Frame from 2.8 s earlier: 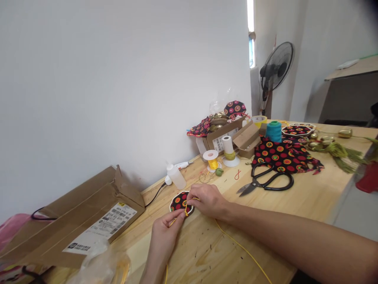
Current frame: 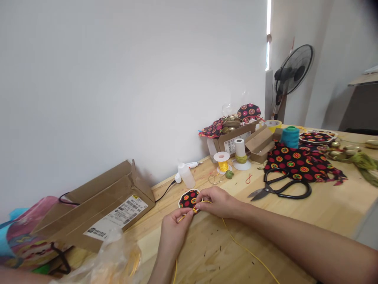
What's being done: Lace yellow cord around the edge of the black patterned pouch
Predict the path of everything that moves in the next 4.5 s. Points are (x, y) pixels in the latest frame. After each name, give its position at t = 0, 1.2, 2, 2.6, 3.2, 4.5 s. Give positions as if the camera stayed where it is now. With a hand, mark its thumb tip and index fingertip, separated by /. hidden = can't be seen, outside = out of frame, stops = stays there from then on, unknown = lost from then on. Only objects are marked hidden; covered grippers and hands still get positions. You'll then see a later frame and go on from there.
left hand: (194, 211)/(194, 211) (195, 212)/(196, 212) (196, 212)/(198, 210) (193, 210)/(193, 211) (196, 210)/(199, 217) (196, 210)/(191, 205)
right hand: (197, 204)/(198, 205) (198, 208)/(195, 211) (198, 205)/(197, 208) (204, 200)/(193, 202) (197, 213)/(192, 211) (193, 208)/(193, 211)

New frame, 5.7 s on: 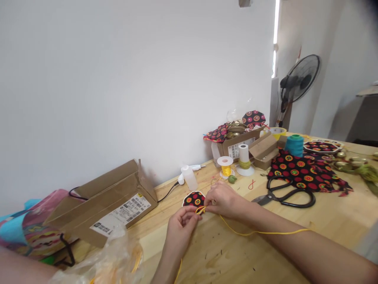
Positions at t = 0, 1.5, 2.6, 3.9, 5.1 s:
right hand: (205, 210)/(206, 209) (206, 214)/(200, 205) (198, 208)/(197, 212) (200, 204)/(200, 208) (201, 204)/(201, 205)

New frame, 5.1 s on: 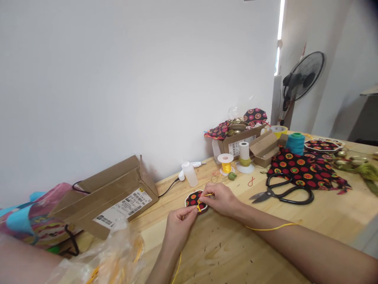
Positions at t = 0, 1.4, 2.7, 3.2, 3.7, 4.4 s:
yellow cord: (198, 207) (198, 209) (197, 211) (199, 210) (199, 211) (192, 213)
left hand: (198, 209)/(201, 206) (199, 210)/(200, 215) (197, 211)/(199, 211) (198, 211)/(201, 209) (198, 211)/(201, 211) (191, 211)/(192, 213)
right hand: (201, 198)/(201, 200) (200, 205)/(199, 209) (199, 206)/(199, 209) (200, 203)/(200, 208) (200, 203)/(199, 205) (228, 156)/(226, 157)

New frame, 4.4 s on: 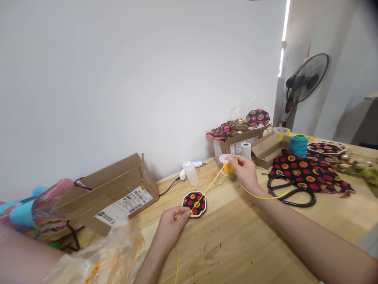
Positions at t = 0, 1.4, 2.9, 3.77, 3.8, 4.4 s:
yellow cord: (193, 212) (201, 211) (199, 212) stops
left hand: (191, 211)/(192, 212) (202, 211)/(205, 217) (199, 210)/(203, 214) (197, 210)/(200, 211) stops
right hand: (230, 157)/(228, 157) (207, 207)/(193, 211) (203, 207)/(202, 213) (200, 205)/(201, 209) (200, 205)/(200, 209) (204, 187)/(198, 197)

